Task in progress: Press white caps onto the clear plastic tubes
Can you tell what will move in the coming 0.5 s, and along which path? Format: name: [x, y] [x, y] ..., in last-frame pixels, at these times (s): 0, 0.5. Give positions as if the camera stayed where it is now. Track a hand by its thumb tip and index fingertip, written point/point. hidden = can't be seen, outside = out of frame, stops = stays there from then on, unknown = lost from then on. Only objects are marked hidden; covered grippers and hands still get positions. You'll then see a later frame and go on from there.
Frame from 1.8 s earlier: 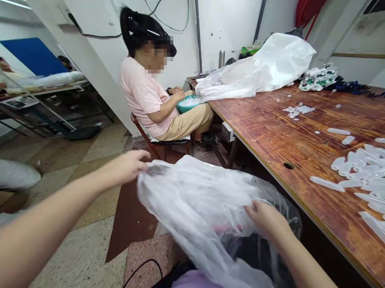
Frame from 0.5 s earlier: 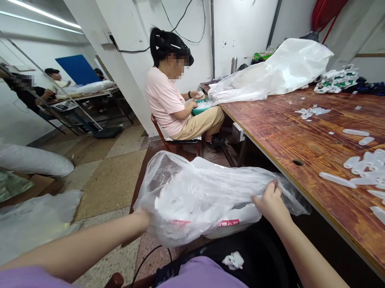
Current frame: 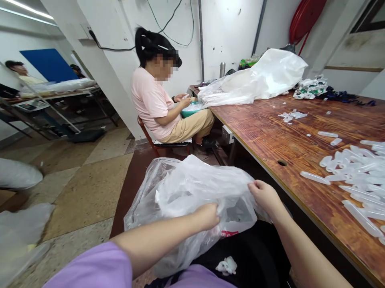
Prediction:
left hand: [220, 220]/[222, 211] outside/[243, 286]
right hand: [249, 183]/[249, 190] [235, 179]/[233, 174]

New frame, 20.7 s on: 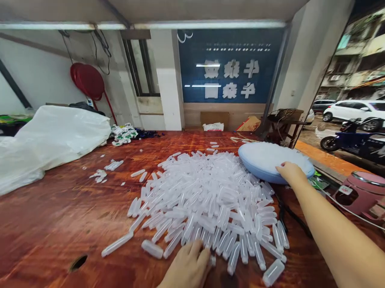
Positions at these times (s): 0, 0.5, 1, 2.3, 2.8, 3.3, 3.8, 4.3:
clear plastic tube: [209, 261] [212, 269] outside hidden hidden hidden hidden hidden
clear plastic tube: [152, 249] [152, 249] [152, 249] [158, 251] [154, 269] [164, 263] [169, 285] [170, 279]
clear plastic tube: hidden hidden hidden hidden hidden [145, 273] outside outside
left hand: [203, 265]/[207, 258] [204, 274]/[209, 269] outside [146, 264]/[161, 246] [141, 269]/[153, 261] [160, 249]/[162, 260] [162, 270]/[164, 282] [156, 271]/[160, 277]
right hand: [276, 168]/[280, 168] [228, 240]/[223, 227] outside [240, 196]/[239, 192] [275, 167]/[281, 165] [214, 216]/[210, 208] outside/[172, 284] [182, 268]/[181, 287]

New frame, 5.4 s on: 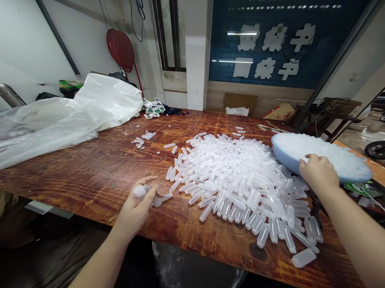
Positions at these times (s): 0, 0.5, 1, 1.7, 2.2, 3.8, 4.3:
clear plastic tube: [147, 195] [163, 199] [177, 203] [193, 235] [196, 248] [195, 286] hidden
clear plastic tube: [164, 198] [171, 196] [185, 209] [218, 242] [221, 257] [217, 286] hidden
left hand: [160, 187]/[158, 181] [167, 199]/[170, 197] [182, 195]/[178, 202] [211, 233]/[210, 237] [217, 255]/[218, 258] outside outside/[203, 287]
right hand: [299, 162]/[305, 160] [309, 162]/[311, 162] [306, 156]/[307, 150] [235, 254]/[228, 239] [236, 270]/[229, 252] [231, 261]/[231, 255] [317, 164]/[323, 168]

